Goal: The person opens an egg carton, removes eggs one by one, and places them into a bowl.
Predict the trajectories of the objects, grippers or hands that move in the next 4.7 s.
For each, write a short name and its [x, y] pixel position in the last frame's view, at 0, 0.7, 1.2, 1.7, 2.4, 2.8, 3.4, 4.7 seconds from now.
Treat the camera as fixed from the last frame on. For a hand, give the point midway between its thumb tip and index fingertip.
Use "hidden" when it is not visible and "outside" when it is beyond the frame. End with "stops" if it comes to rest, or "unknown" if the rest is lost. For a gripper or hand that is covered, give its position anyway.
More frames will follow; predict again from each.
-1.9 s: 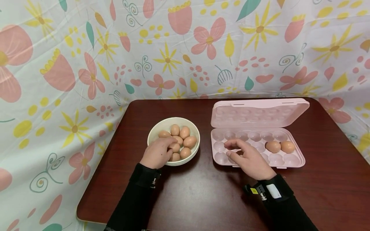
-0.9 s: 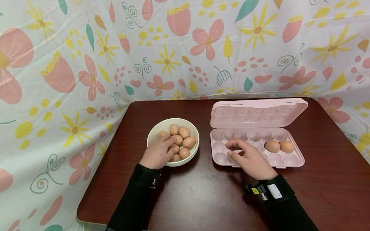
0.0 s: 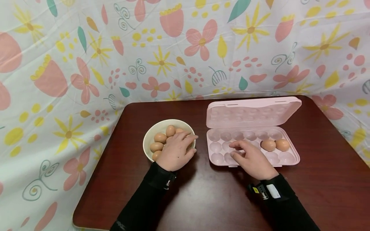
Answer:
brown egg: [268, 145] [268, 145] [267, 145] [267, 145] [264, 146] [264, 145] [264, 143] [239, 147]
left hand: [202, 143] [222, 149] [229, 156] [227, 157] [226, 158] [225, 160] [224, 160] [228, 158]
right hand: [236, 150] [246, 150] [257, 148] [268, 143] [268, 147] [268, 147] [268, 143] [243, 147]

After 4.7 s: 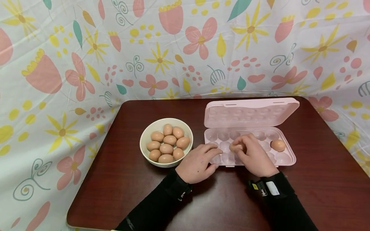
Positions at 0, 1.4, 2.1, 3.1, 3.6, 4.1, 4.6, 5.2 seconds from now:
brown egg: [236, 148] [219, 155] [205, 148] [177, 142] [172, 141] stops
left hand: [225, 158] [225, 156] [214, 149] [185, 141] [181, 140] [182, 140] [194, 140] [218, 151]
right hand: [240, 148] [222, 154] [227, 150] [228, 148] [228, 149] [228, 149] [231, 149] [254, 143]

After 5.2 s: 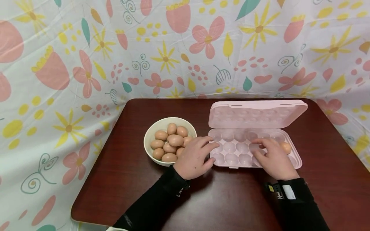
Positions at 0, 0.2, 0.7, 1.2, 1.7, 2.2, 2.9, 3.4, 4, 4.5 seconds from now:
brown egg: [285, 148] [285, 148] [283, 148] [281, 147] [281, 147] [281, 147] [277, 144] [258, 144] [238, 145] [223, 148]
right hand: [259, 145] [279, 142] [287, 141] [283, 144] [284, 144] [284, 143] [280, 140] [261, 141] [240, 143] [226, 146]

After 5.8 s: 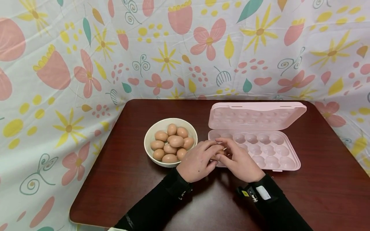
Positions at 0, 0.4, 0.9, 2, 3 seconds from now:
brown egg: [220, 153] [218, 154] [205, 147] [165, 135] [165, 137]
left hand: [226, 154] [225, 155] [213, 147] [173, 133] [173, 136]

